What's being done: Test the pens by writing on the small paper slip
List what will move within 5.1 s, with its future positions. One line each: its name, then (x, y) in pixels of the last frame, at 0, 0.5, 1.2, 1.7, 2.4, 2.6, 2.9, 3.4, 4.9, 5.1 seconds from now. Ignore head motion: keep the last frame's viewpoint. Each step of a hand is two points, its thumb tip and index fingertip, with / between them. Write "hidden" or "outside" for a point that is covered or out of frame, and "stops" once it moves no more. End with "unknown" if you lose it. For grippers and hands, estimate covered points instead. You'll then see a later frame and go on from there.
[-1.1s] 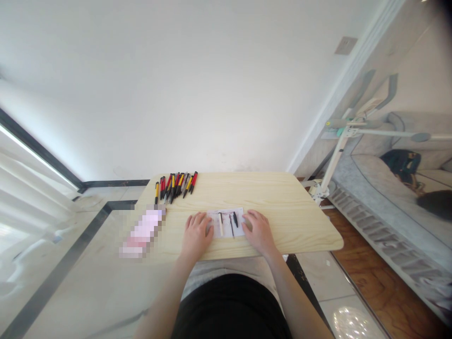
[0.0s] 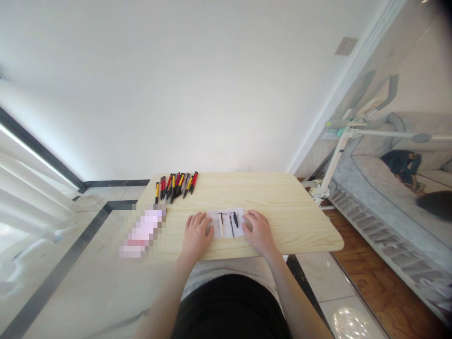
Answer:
left hand: (211, 227)/(213, 220) (211, 227)/(213, 220) (210, 227)/(211, 217) (176, 210)/(176, 203) (162, 219)/(149, 205) (160, 219)/(148, 206) (162, 215)/(150, 205) (140, 221)/(140, 212) (132, 224)/(139, 215) (133, 225)/(137, 219)

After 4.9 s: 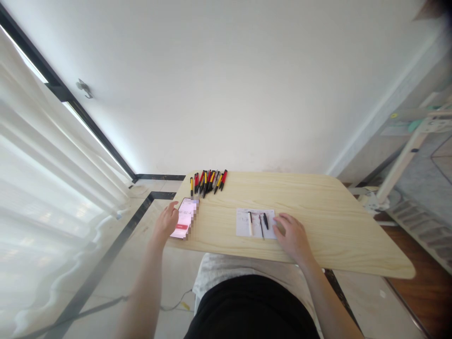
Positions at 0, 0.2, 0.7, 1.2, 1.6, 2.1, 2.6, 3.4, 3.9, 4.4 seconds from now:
left hand: (174, 211)/(179, 204) (175, 212)/(177, 207) (173, 214)/(177, 208) (174, 217)/(178, 209) (173, 219)/(182, 211) (174, 221)/(183, 212) (174, 220)/(181, 209) (171, 222)/(181, 218) (170, 224)/(181, 219) (171, 225)/(181, 214)

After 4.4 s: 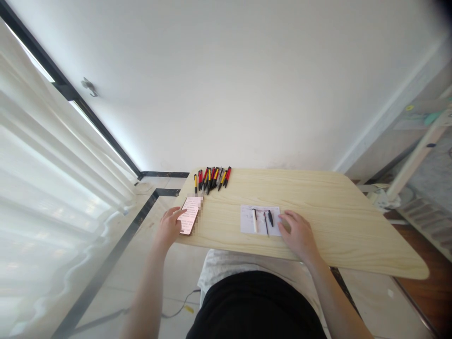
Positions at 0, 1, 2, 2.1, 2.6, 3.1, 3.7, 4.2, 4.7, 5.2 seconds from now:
left hand: (175, 221)/(185, 211) (173, 222)/(182, 218) (176, 225)/(184, 219) (175, 225)/(182, 222) (174, 226)/(184, 220) (175, 226)/(178, 215) (179, 230)/(181, 214) (180, 228)/(180, 213) (177, 225)/(179, 212) (173, 225)/(182, 219)

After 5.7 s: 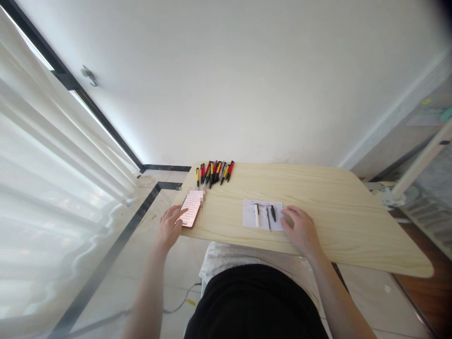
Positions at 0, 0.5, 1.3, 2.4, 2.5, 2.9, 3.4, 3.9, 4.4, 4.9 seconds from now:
left hand: (179, 219)/(188, 211) (183, 221)/(185, 209) (185, 221)/(184, 207) (191, 216)/(187, 205) (191, 216)/(188, 205) (191, 216)/(187, 204) (192, 212)/(186, 203) (236, 219)/(239, 217) (250, 222)/(248, 209) (251, 223)/(249, 211)

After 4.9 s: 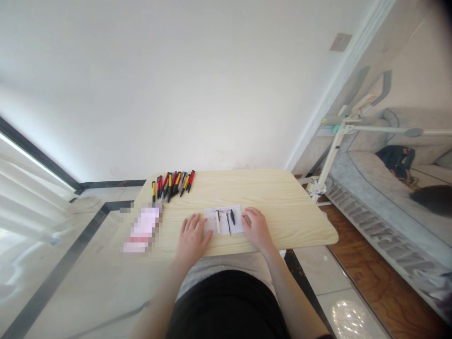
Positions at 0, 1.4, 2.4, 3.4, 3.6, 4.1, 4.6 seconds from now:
white pen with black clip: (218, 221) (218, 222) (217, 216) (197, 217) stops
left hand: (210, 233)/(208, 221) (220, 216)/(216, 209) (218, 219)/(220, 211) (196, 215)/(196, 209) (195, 217)/(194, 212) (191, 221)/(191, 219) (194, 216)/(195, 211)
right hand: (245, 219)/(242, 217) (254, 212)/(252, 212) (252, 213)/(249, 213) (250, 214)/(248, 218) stops

